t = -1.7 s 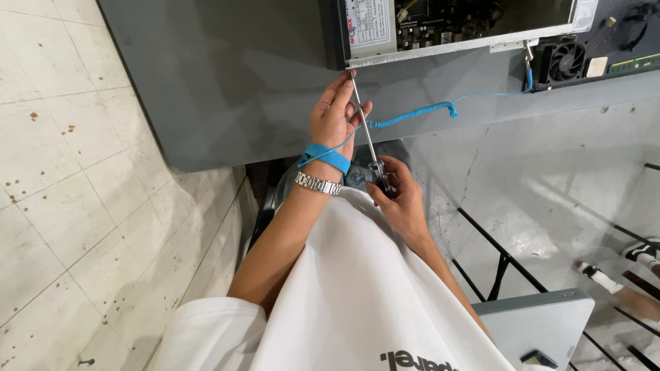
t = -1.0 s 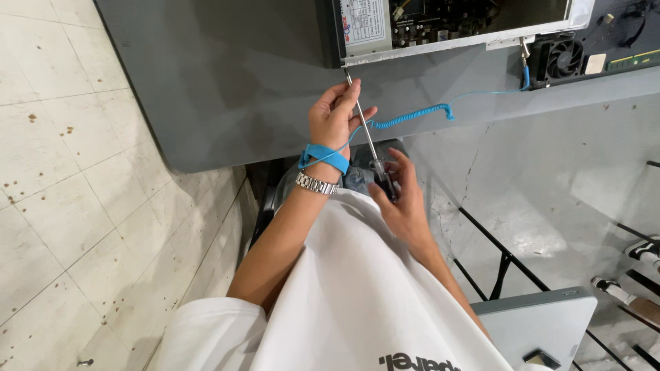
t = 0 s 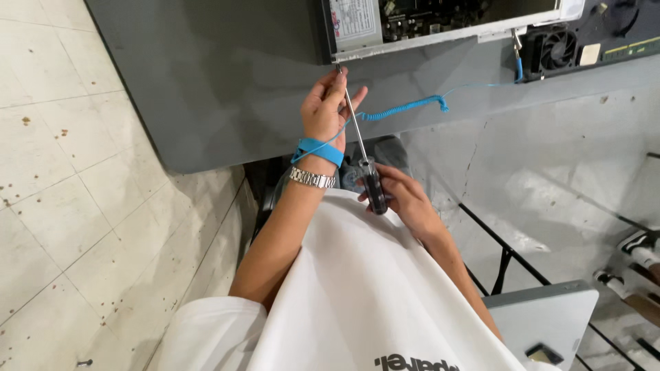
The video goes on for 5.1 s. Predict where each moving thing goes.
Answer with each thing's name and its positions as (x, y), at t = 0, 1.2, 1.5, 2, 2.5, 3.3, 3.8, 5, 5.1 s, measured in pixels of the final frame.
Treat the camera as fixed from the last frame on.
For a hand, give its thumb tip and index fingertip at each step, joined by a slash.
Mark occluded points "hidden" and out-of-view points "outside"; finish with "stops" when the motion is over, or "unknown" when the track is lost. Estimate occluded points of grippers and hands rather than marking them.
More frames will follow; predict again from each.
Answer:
screwdriver with black and clear handle: (362, 147) (390, 156) (390, 130) (381, 120) (350, 125) (348, 124) (348, 122) (336, 126) (334, 125)
left hand: (345, 84)/(346, 79) (317, 96)/(325, 110) (337, 94)/(346, 91) (376, 81)/(371, 83) (344, 84)/(341, 86) (340, 82)/(344, 88) (342, 83)/(341, 86) (340, 86)/(339, 97) (339, 88)/(341, 98)
right hand: (382, 187)/(370, 175) (396, 192)/(408, 178) (393, 167)/(401, 158) (382, 152)/(389, 146) (352, 162)/(361, 150) (351, 159)/(358, 149) (349, 160)/(358, 150) (335, 173)/(338, 156) (332, 176)/(343, 156)

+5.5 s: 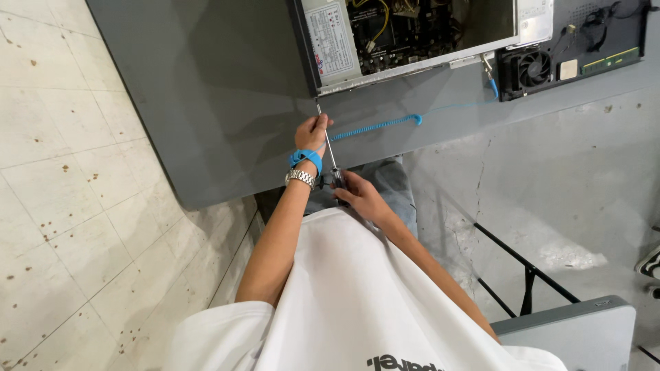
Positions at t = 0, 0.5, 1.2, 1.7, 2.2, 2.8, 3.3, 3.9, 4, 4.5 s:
left hand: (328, 116)/(333, 123) (327, 108)/(323, 101) (318, 111)/(318, 115) (319, 106)/(318, 111) (317, 106)/(320, 112) (317, 109)/(320, 111) (317, 110)/(317, 112) (314, 115)/(318, 115) stops
right hand: (329, 196)/(332, 182) (335, 190)/(335, 184) (351, 184)/(346, 186) (334, 186)/(336, 181) unknown

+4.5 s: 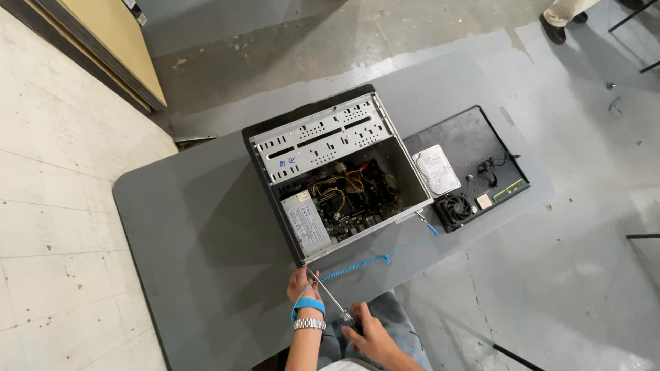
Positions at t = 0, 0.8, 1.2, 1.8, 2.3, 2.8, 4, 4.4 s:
screwdriver with black and clear handle: (333, 300) (335, 301) (333, 304) (336, 300) (333, 302) (340, 300) (410, 258) (351, 227)
left hand: (305, 273)/(308, 274) (307, 273)/(308, 272) (305, 272)/(307, 272) (306, 272)/(309, 271) (306, 271)/(309, 273) (307, 271)/(311, 271) (300, 275)/(304, 263) (361, 246)/(367, 229)
right hand: (344, 332)/(352, 324) (348, 330)/(349, 322) (344, 330)/(346, 324) (345, 328)/(353, 320) (343, 332)/(346, 322) (355, 329)/(358, 319) (374, 304)/(397, 305) (373, 260)/(381, 247)

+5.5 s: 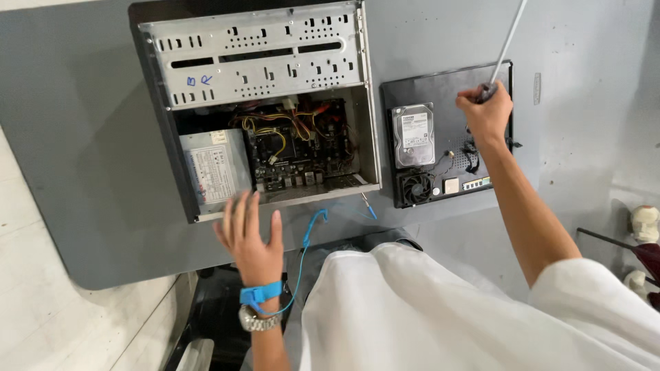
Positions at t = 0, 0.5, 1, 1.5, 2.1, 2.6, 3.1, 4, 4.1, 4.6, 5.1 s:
screwdriver with black and clear handle: (502, 55) (458, 48) (485, 56) (383, 226) (326, 258) (307, 234) (286, 207) stops
gray power supply with cables: (217, 169) (217, 169) (217, 169) (217, 169) (217, 169) (217, 169) (217, 169) (209, 168) (209, 157) (206, 145) (222, 149)
left hand: (278, 218)/(262, 198) (283, 217)/(272, 212) (281, 215)/(271, 209) (235, 234)/(234, 221) (195, 208)/(174, 181) (197, 209)/(174, 180) (196, 208)/(176, 181) (184, 189)/(170, 166) (186, 190)/(173, 166) stops
right hand: (460, 106)/(476, 100) (443, 90)/(452, 86) (459, 92)/(472, 90) (395, 238)/(404, 232) (346, 275)/(347, 261) (299, 213)/(297, 206) (321, 258)/(322, 235) (208, 180)/(225, 125) (209, 167)/(225, 115) (192, 178)/(219, 108) (199, 173)/(238, 113)

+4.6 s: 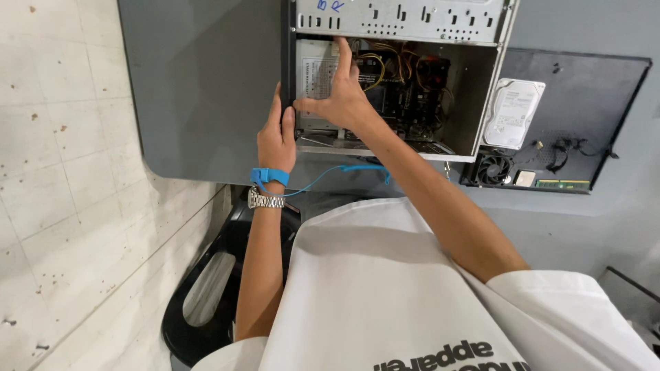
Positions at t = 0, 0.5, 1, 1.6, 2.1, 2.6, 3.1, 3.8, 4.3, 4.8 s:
gray power supply with cables: (317, 80) (332, 88) (343, 98) (376, 88) (512, 181) outside (496, 269) (592, 281) (604, 199) outside
left hand: (291, 119)/(280, 92) (291, 119)/(282, 93) (293, 124)/(285, 98) (298, 120)/(287, 94) (296, 125)/(289, 101) (292, 122)/(285, 98) (415, 128)/(439, 88) (495, 116)/(516, 92) (483, 157)/(525, 156) (391, 133)/(404, 123)
right hand: (298, 111)/(339, 45) (306, 107)/(356, 54) (328, 118)/(379, 56) (379, 64)/(404, 25) (575, 190)/(563, 49) outside (542, 291)/(558, 169) (654, 356)/outside outside outside

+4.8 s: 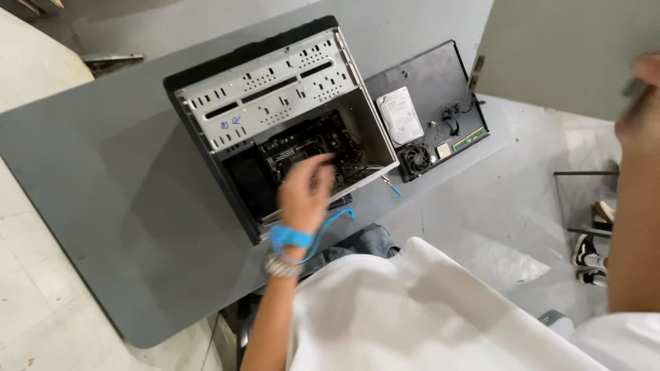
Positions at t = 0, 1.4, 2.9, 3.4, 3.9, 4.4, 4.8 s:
screwdriver with black and clear handle: (332, 204) (332, 204) hidden (388, 225) (406, 156) (318, 150) (316, 162)
gray power supply with cables: (567, 49) (459, 64) stops
left hand: (327, 175)/(331, 163) (277, 198)/(281, 192) (298, 226)/(295, 221) (307, 226)/(307, 215) (322, 217)/(321, 215) (260, 171)/(252, 155) (271, 162)/(262, 144)
right hand: (638, 52)/(630, 54) (453, 106)/(453, 88) (327, 213)/(324, 209) (417, 247)/(406, 225) (439, 172)/(431, 160) (332, 159)/(322, 148) (327, 169)/(318, 158)

